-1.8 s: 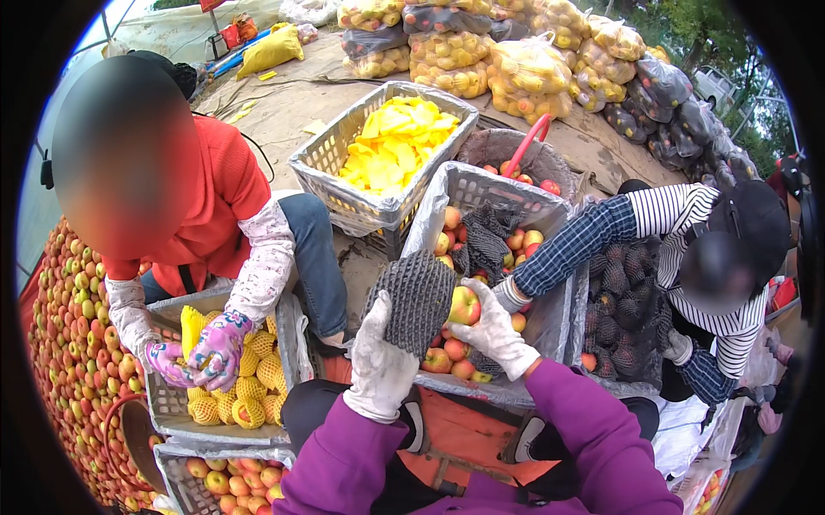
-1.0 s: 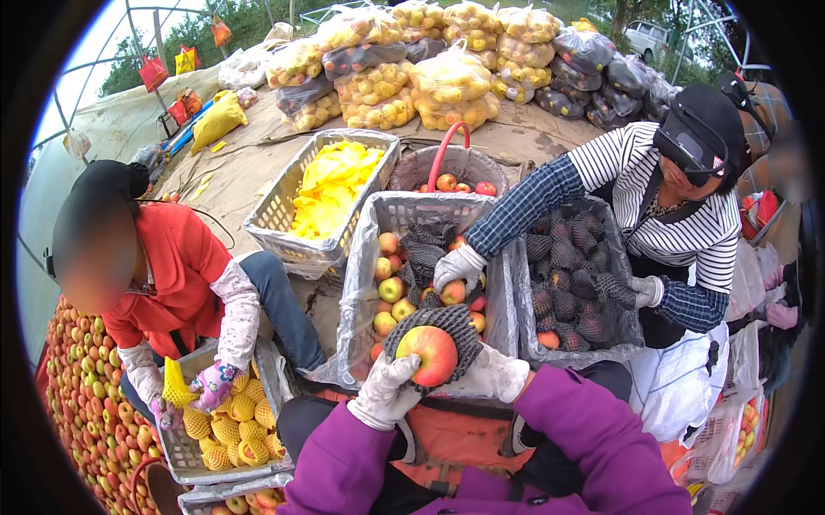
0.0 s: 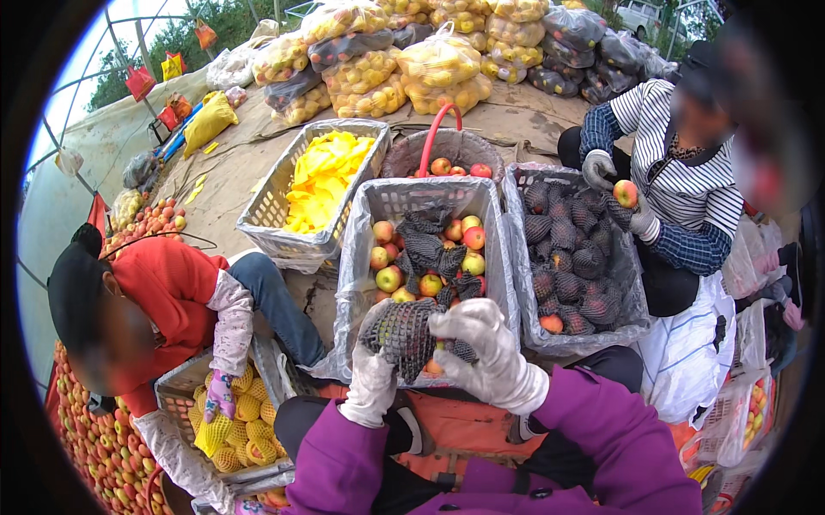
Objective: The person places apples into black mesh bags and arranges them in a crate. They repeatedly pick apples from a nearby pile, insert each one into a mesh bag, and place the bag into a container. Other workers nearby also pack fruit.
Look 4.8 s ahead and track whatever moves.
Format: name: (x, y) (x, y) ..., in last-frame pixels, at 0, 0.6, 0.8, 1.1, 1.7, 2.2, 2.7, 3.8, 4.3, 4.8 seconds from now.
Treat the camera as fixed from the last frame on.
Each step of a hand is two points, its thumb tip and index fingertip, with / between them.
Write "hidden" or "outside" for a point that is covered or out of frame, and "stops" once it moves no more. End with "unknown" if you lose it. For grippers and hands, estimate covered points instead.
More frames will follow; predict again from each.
black foam mesh sleeve: (407, 337) (416, 337) (414, 344) (429, 351) (593, 278) (540, 281) hidden hidden hidden hidden
red-yellow apple: (405, 341) (416, 341) (414, 347) (428, 352) (593, 278) (540, 281) hidden hidden hidden hidden
black foam mesh sleeve: hidden hidden hidden hidden (463, 288) (463, 288) (462, 291) (428, 339) (450, 325) (463, 295)
left hand: (395, 344)/(392, 302) (417, 335)/(407, 311) (406, 334)/(404, 318) (401, 333)/(409, 322) (480, 362)/(479, 342) (340, 307)/(344, 291) (343, 308)/(348, 296) (398, 321)/(415, 309) (423, 330)/(417, 316) (388, 324)/(399, 320)
right hand: (437, 355)/(437, 320) (430, 334)/(431, 308) (429, 330)/(433, 319) (435, 337)/(424, 323) (611, 262)/(607, 265) (536, 269)/(535, 252) (445, 305)/(441, 299) (465, 322)/(447, 317) (468, 304)/(457, 298) (497, 277)/(479, 269)

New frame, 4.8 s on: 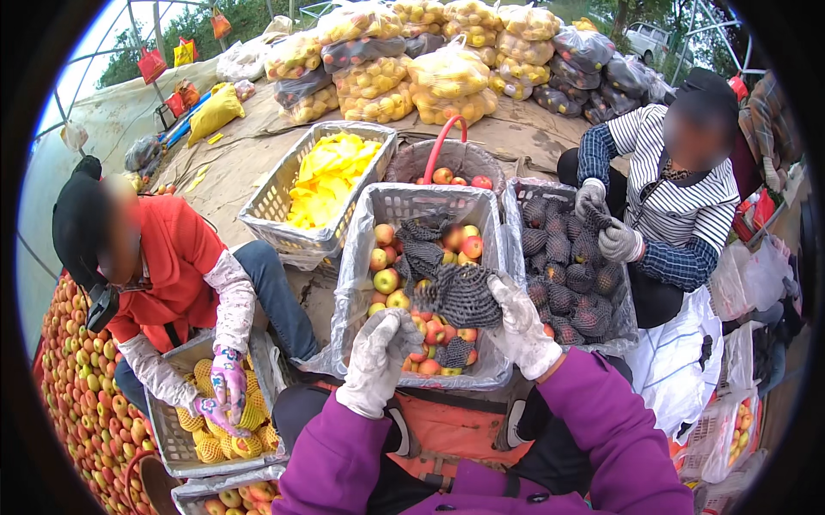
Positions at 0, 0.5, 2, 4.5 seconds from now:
black foam mesh sleeve: (462, 296) (457, 307) (451, 336) (425, 327)
left hand: (390, 317)/(401, 314) (430, 335)/(420, 316) (413, 336)/(429, 319) (424, 326)/(436, 307)
right hand: (496, 280)/(478, 272) (479, 297)/(472, 288) (476, 302)/(462, 297) (431, 353)/(437, 296)

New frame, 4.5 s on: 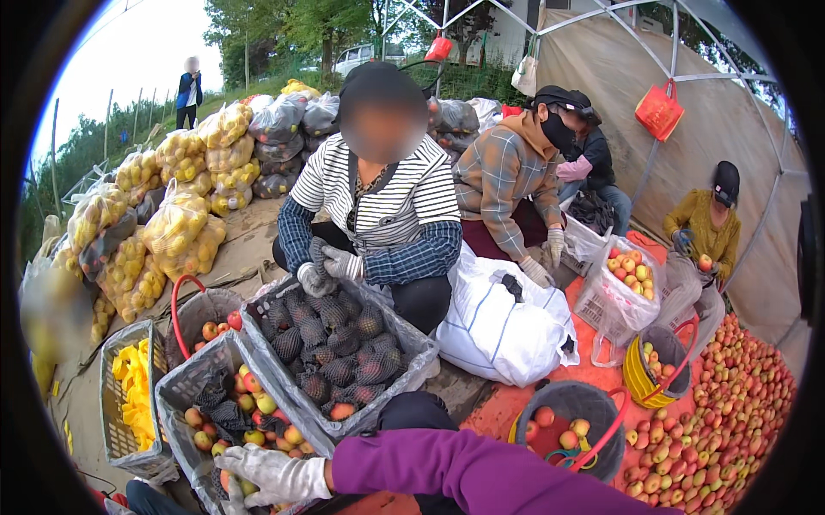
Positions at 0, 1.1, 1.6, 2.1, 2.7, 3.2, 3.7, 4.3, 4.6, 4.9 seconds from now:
black foam mesh sleeve: (235, 483) (250, 489) (236, 474) (255, 486) (256, 480) (259, 482) (263, 476) (355, 341) (311, 358) hidden
red-yellow apple: hidden (246, 503) (251, 497) (255, 490) (256, 484) (259, 485) (263, 479) (355, 341) (311, 358) hidden
left hand: (225, 486)/(227, 466) (242, 485)/(244, 465) (247, 480)/(228, 459) (237, 480)/(247, 459) (234, 478)/(248, 457) (232, 477)/(243, 458) (246, 475)/(239, 461) (251, 465)/(239, 452) (206, 472)/(198, 459) (172, 485)/(173, 472)
right hand: (254, 498)/(221, 458) (253, 482)/(243, 478) (257, 481)/(250, 476) (246, 476)/(234, 455) (247, 473)/(239, 452) (243, 474)/(238, 457) (254, 462)/(247, 459) (341, 341)/(351, 327) (310, 366)/(302, 348) (291, 456)/(290, 453)

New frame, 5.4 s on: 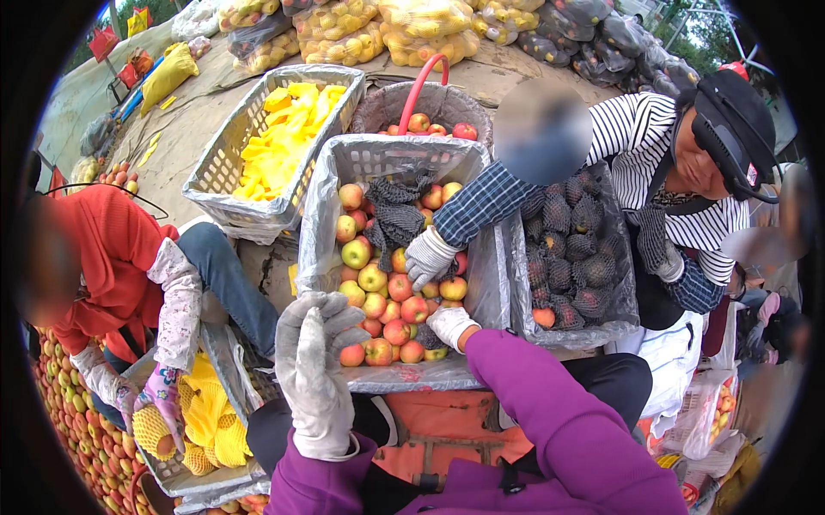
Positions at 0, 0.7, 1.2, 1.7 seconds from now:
black foam mesh sleeve: (432, 335) (448, 343) (455, 353) (463, 352)
left hand: (309, 315)/(319, 293) (449, 360)/(432, 314) (447, 344)/(438, 318) (451, 348)/(438, 314)
right hand: (433, 322)/(432, 320) (462, 337)/(451, 317) (466, 346)/(467, 320) (483, 332)/(473, 320)

